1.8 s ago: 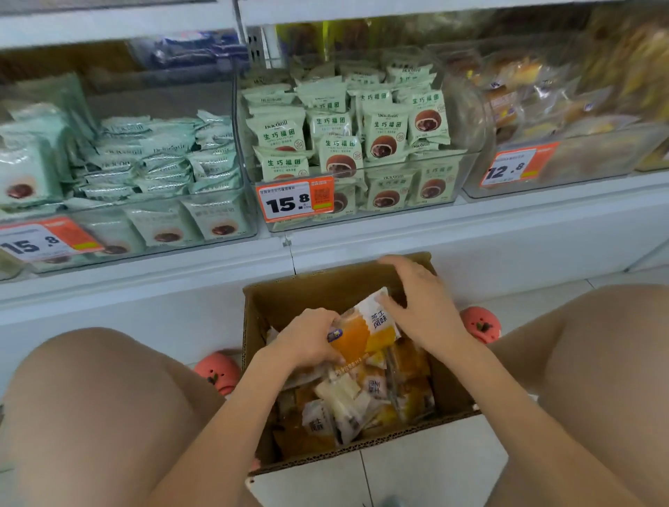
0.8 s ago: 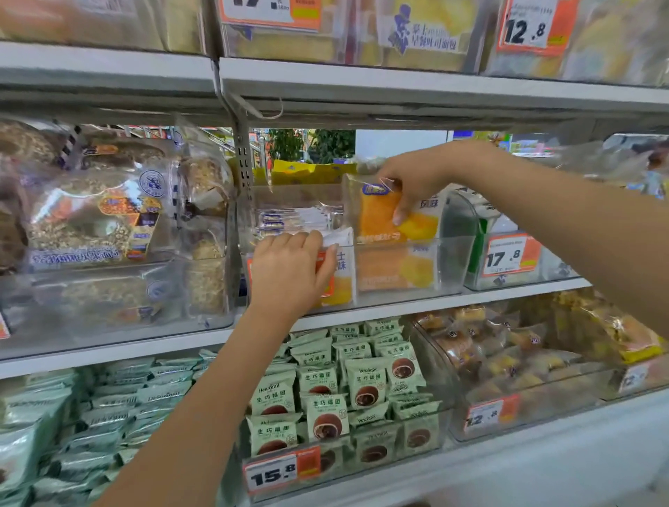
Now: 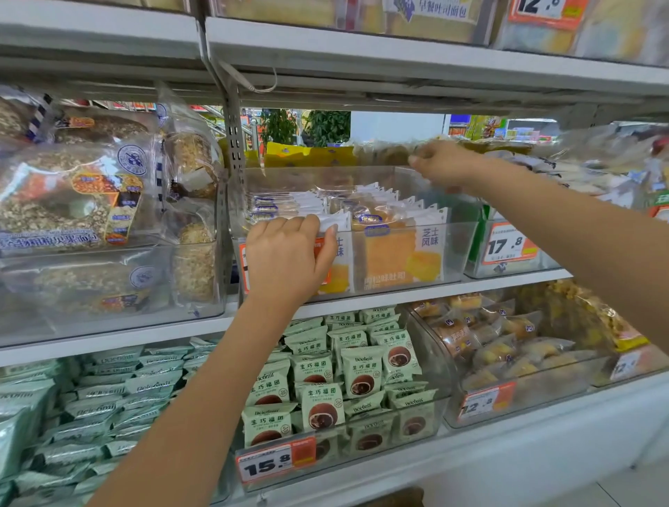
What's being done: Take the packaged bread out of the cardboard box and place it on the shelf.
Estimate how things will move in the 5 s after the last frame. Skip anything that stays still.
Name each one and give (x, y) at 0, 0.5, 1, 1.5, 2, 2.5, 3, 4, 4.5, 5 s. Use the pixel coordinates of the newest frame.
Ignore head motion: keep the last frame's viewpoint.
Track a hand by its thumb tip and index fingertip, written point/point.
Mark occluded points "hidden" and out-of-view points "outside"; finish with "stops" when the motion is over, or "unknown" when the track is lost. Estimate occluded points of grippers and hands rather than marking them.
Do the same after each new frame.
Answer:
orange and white bread packet: outside outside outside outside outside outside (407, 393) (390, 179) (382, 195) hidden
left hand: (325, 222)/(306, 237) (329, 231)/(314, 218) outside outside outside (326, 461)/(346, 461) (334, 331)/(365, 338) (401, 225)/(364, 236) (402, 224)/(364, 239) (396, 226)/(365, 233)
right hand: (407, 156)/(412, 160) (400, 172)/(406, 189) outside outside outside outside (452, 389)/(429, 392) (401, 175)/(402, 180) (395, 185)/(400, 187) (399, 146)/(403, 156)

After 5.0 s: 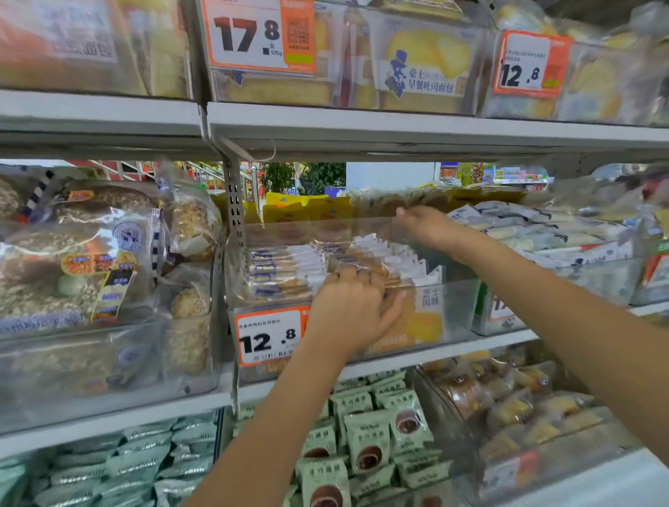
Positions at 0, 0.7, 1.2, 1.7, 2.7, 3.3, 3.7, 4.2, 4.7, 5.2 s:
orange and white bread packet: outside outside outside outside (464, 263) (406, 211) (399, 233) hidden hidden hidden
left hand: (399, 290)/(367, 295) outside outside outside (367, 260)/(379, 251) (401, 249)/(408, 257) (398, 252)/(396, 257) (422, 268)/(403, 259) (426, 298)/(400, 261) (414, 293)/(394, 276)
right hand: (397, 206)/(401, 212) outside outside outside (492, 249)/(502, 248) (409, 202)/(426, 194) (410, 234)/(420, 224) (374, 218)/(379, 232) (380, 206)/(382, 224) (416, 178)/(397, 198)

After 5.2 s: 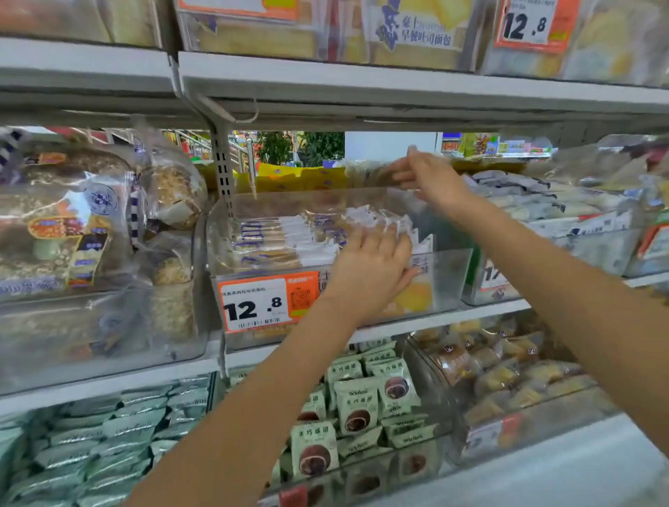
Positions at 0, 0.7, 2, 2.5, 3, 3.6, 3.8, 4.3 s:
orange and white bread packet: outside outside outside outside outside outside (458, 284) (427, 212)
left hand: (404, 265)/(385, 249) outside outside outside outside (316, 431)/(348, 436) (347, 262)/(352, 293) (417, 262)/(396, 260)
right hand: (410, 146)/(391, 167) outside outside outside outside (430, 506)/(417, 470) (479, 265)/(487, 251) (431, 190)/(442, 178)

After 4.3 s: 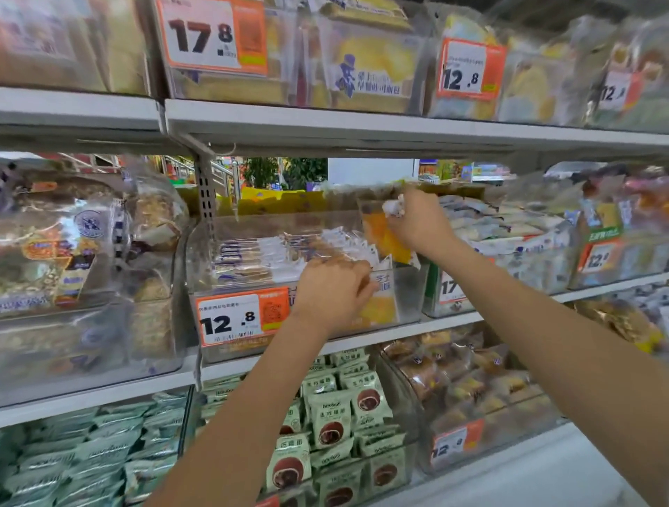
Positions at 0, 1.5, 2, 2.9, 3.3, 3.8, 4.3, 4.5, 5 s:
left hand: (377, 274)/(360, 273) outside outside outside outside outside outside outside outside
right hand: (390, 211)/(400, 200) outside outside outside outside outside outside outside outside

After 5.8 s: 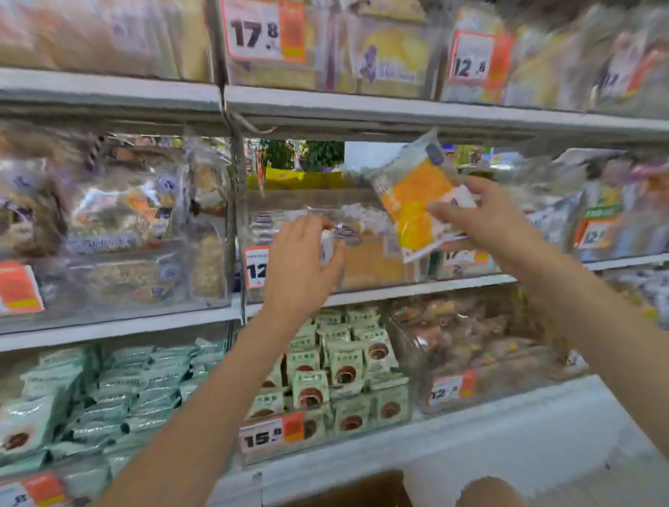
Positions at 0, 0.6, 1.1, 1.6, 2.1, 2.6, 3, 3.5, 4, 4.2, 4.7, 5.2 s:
orange and white bread packet: (421, 197) (406, 205) (406, 220) (414, 245) (419, 248) stops
left hand: (341, 238)/(330, 231) (353, 232)/(331, 231) (352, 232)/(331, 232) (350, 232)/(330, 235) (354, 230)/(335, 225) outside/(324, 495) outside outside outside outside outside outside
right hand: (427, 205)/(434, 187) (408, 195)/(408, 186) (396, 215)/(414, 204) (360, 202)/(380, 212) (367, 191)/(379, 206) (367, 481)/(365, 475) outside outside outside outside outside outside/(308, 503)

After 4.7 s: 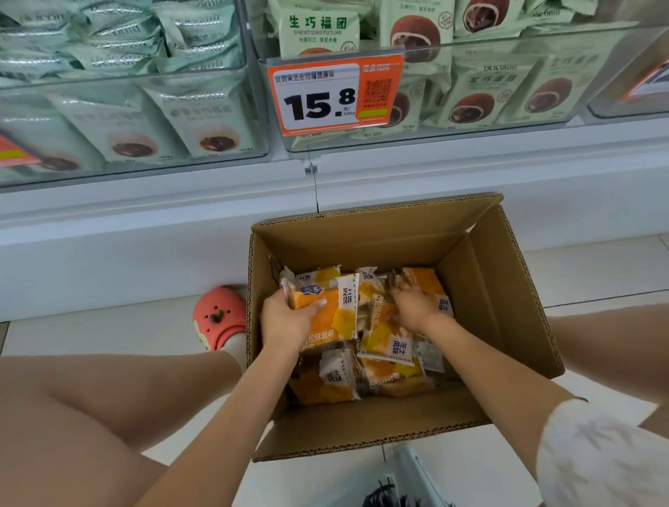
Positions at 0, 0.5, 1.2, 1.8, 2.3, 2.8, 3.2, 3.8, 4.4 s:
orange and white bread packet: (324, 310) (362, 241) hidden outside outside outside outside hidden hidden
left hand: (323, 295)/(309, 287) (352, 227)/(335, 219) unknown
right hand: (388, 313)/(388, 289) (382, 236)/(381, 219) unknown

